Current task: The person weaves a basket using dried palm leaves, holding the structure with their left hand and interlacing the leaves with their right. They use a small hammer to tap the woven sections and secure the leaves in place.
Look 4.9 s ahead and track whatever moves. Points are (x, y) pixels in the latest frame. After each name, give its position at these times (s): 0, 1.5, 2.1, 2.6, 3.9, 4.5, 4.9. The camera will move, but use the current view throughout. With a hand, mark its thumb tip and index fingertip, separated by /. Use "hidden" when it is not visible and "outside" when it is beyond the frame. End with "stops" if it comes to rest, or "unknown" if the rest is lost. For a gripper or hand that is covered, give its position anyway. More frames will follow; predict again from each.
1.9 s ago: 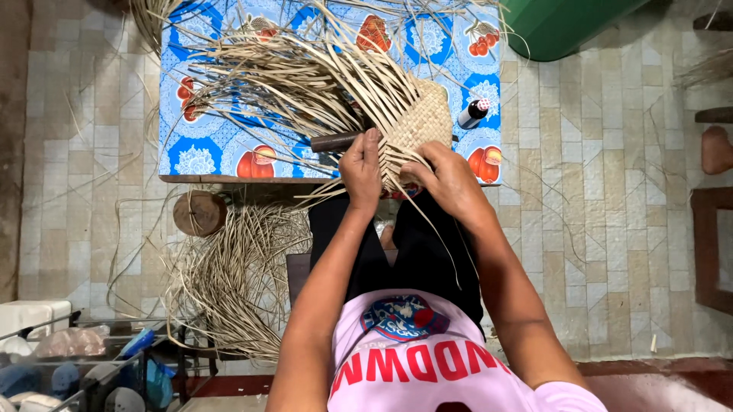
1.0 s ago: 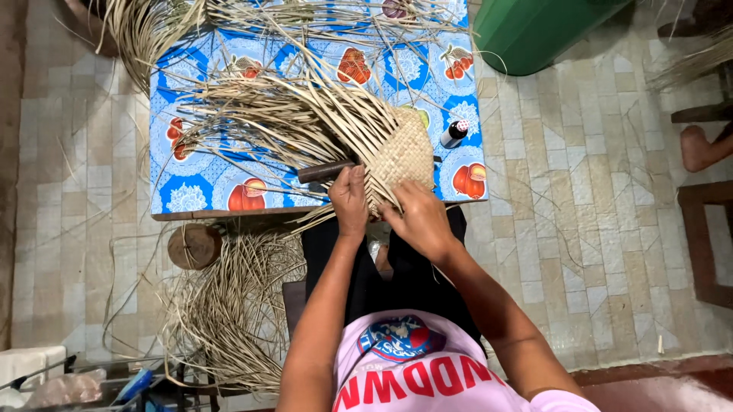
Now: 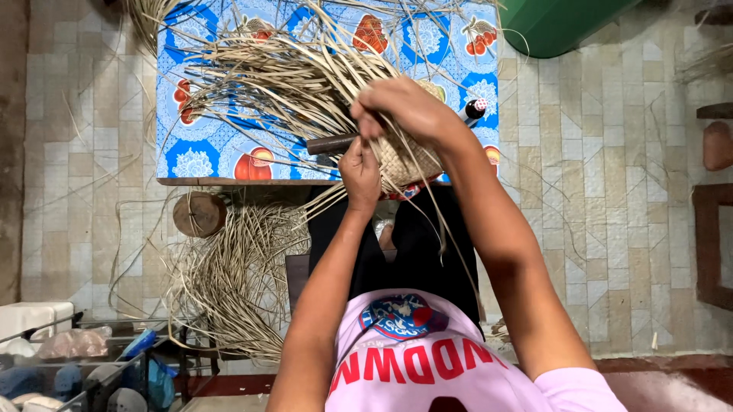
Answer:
partly woven palm-leaf basket: (401, 151) (429, 131) (413, 136) (414, 137) (421, 135) (413, 136) (411, 131)
small dark bottle with white label: (472, 113) (472, 113) (472, 113) (472, 113) (483, 106) (487, 99) (473, 67)
left hand: (364, 139)/(374, 162) (365, 148)/(375, 162) (364, 140)/(365, 164) (366, 145)/(380, 152) (371, 130)/(384, 132) (365, 132)/(378, 136) (367, 127)/(374, 149)
right hand: (360, 94)/(357, 126) (344, 136)/(375, 67) (402, 38)/(396, 34) (463, 123)/(441, 111) (466, 100)/(487, 87) (485, 81)/(517, 64) (476, 47)/(483, 34)

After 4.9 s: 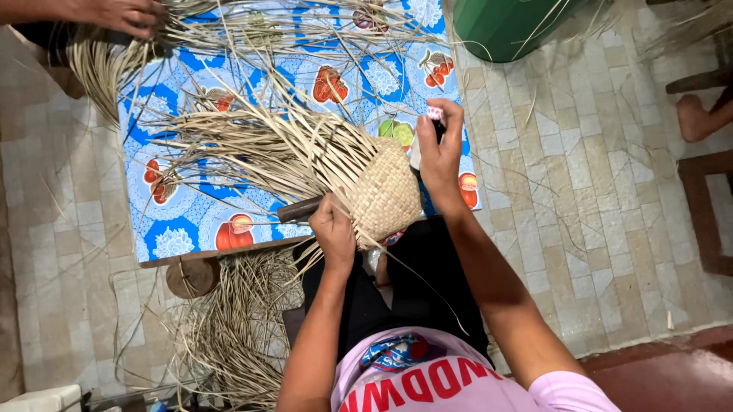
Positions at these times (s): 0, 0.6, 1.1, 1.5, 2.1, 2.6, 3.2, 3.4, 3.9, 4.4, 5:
small dark bottle with white label: (429, 135) (397, 104) (417, 159) (421, 171) (391, 125) (385, 115) (378, 114) (416, 165) (404, 124) (377, 123) (373, 126)
left hand: (336, 195)/(348, 214) (337, 195)/(336, 223) (327, 192)/(328, 220) (330, 190)/(340, 210) (330, 192)/(344, 211) (335, 195)/(343, 220) (332, 196)/(343, 219) (330, 196)/(339, 219) (333, 198)/(340, 223) (335, 197)/(344, 220) (335, 195)/(350, 211)
right hand: (428, 117)/(433, 103) (386, 97)/(390, 81) (417, 141)/(422, 127) (417, 150)/(428, 136) (384, 103)/(389, 88) (372, 85)/(374, 80) (362, 90)/(362, 84) (418, 136)/(424, 123) (394, 95)/(395, 84) (360, 104)/(361, 91) (364, 103)/(369, 88)

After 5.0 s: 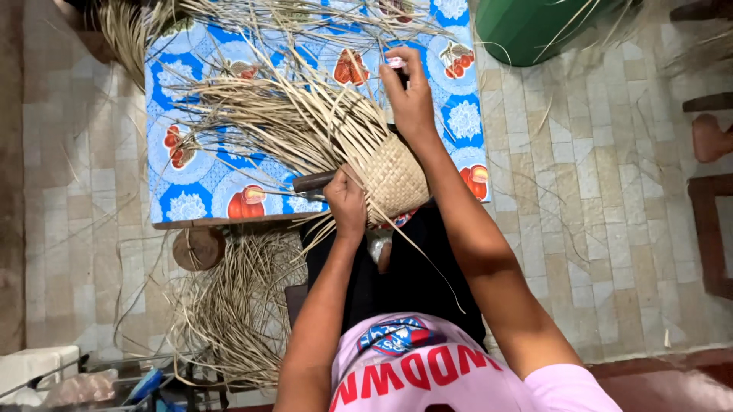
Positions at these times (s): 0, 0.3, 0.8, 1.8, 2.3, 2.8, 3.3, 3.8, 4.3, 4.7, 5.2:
partly woven palm-leaf basket: (391, 175) (388, 161) (381, 160) (376, 166) (378, 171) (390, 155) (392, 156) (381, 161) (394, 151) (382, 147) (382, 149)
small dark bottle with white label: (397, 82) (431, 171) (422, 146) (377, 91) (388, 123) (411, 178) (412, 190) (369, 115) (411, 199) (391, 159) (383, 153)
right hand: (387, 70)/(392, 55) (430, 160)/(443, 148) (424, 132)/(431, 117) (364, 77)/(369, 61) (386, 106)/(385, 94) (413, 169)/(415, 153) (420, 185)/(421, 169) (366, 94)/(365, 75) (416, 196)/(418, 185) (400, 145)/(395, 133) (392, 142)/(385, 129)

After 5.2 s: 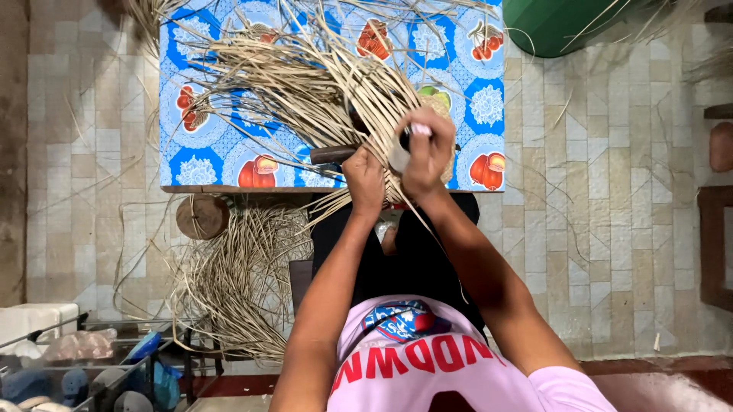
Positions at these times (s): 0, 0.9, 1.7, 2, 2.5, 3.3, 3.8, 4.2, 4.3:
partly woven palm-leaf basket: (401, 140) (407, 144) (406, 154) (407, 152) (405, 154) (400, 152) stops
small dark bottle with white label: (408, 143) (420, 173) (433, 133) (435, 132) (429, 136) (428, 136) (420, 136) stops
left hand: (369, 146)/(381, 165) (373, 149)/(385, 167) (371, 145)/(384, 147) (369, 136)/(390, 153) (370, 133)/(391, 152) (371, 133)/(388, 158) (371, 136)/(387, 160) (374, 133)/(392, 150) (376, 132)/(392, 147)
right hand: (418, 132)/(412, 118) (430, 165)/(428, 151) (409, 146)/(409, 126) (411, 145)/(413, 126) (403, 141)/(404, 119) (405, 145)/(401, 122) (398, 149)/(394, 125) stops

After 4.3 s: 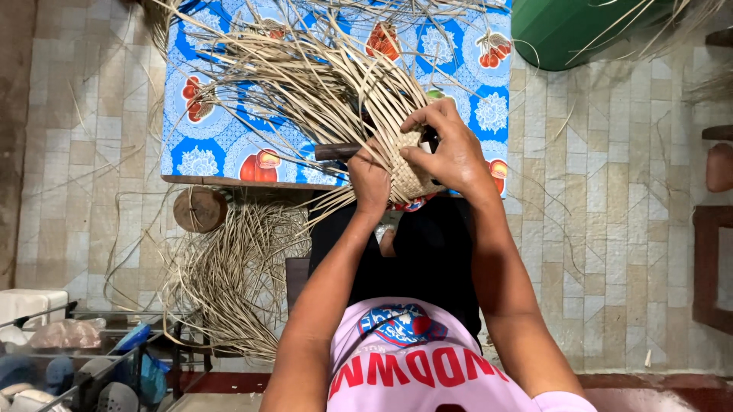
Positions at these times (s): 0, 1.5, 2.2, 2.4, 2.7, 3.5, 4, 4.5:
partly woven palm-leaf basket: (403, 152) (399, 155) (397, 158) (398, 158) (400, 153) (413, 145) (416, 145) (406, 149)
small dark bottle with white label: (428, 143) (416, 152) (413, 160) (412, 163) (431, 152) (454, 157) (437, 176) (417, 116)
left hand: (384, 133)/(399, 148) (377, 136)/(393, 159) (374, 135)/(390, 157) (373, 135)/(389, 156) (375, 135)/(391, 156) (377, 146)/(378, 141) (376, 144)/(385, 166) (378, 146)/(390, 158)
right hand: (404, 156)/(402, 128) (397, 170)/(394, 140) (395, 178)/(390, 146) (395, 180)/(389, 149) (402, 162)/(410, 134) (462, 133)/(481, 120) (431, 171)/(457, 158) (416, 100)/(425, 81)

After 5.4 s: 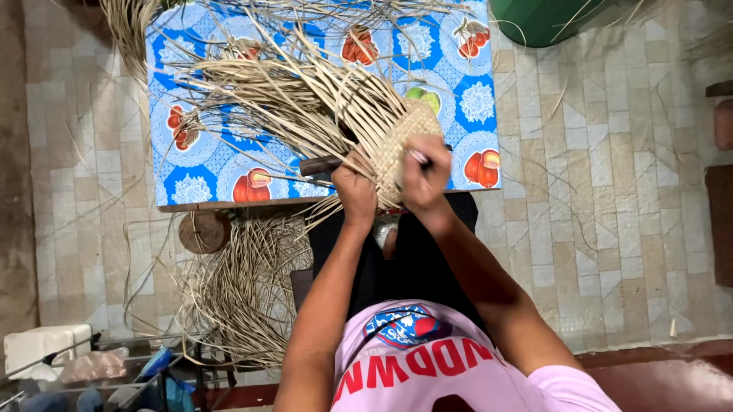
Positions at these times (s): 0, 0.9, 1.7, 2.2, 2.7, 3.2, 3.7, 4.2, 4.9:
partly woven palm-leaf basket: (400, 149) (402, 156) (406, 154) (404, 157) (402, 160) (398, 159) (410, 157) stops
small dark bottle with white label: (411, 168) (455, 132) (447, 167) (438, 107) (423, 92) (428, 139) (448, 91) (440, 108) (430, 129)
left hand: (365, 151)/(376, 165) (359, 153)/(369, 150) (365, 149)/(379, 153) (363, 148)/(377, 160) (365, 151)/(378, 162) (360, 155)/(374, 159) (366, 152)/(378, 155) (367, 150)/(380, 151) (366, 155)/(378, 159)
right hand: (407, 153)/(414, 145) (489, 101)/(490, 92) (459, 156)/(457, 149) (456, 71)/(455, 62) (428, 55)/(427, 47) (431, 110)/(431, 102) (466, 40)/(463, 38) (400, 112)/(390, 112) (372, 106)/(382, 106)

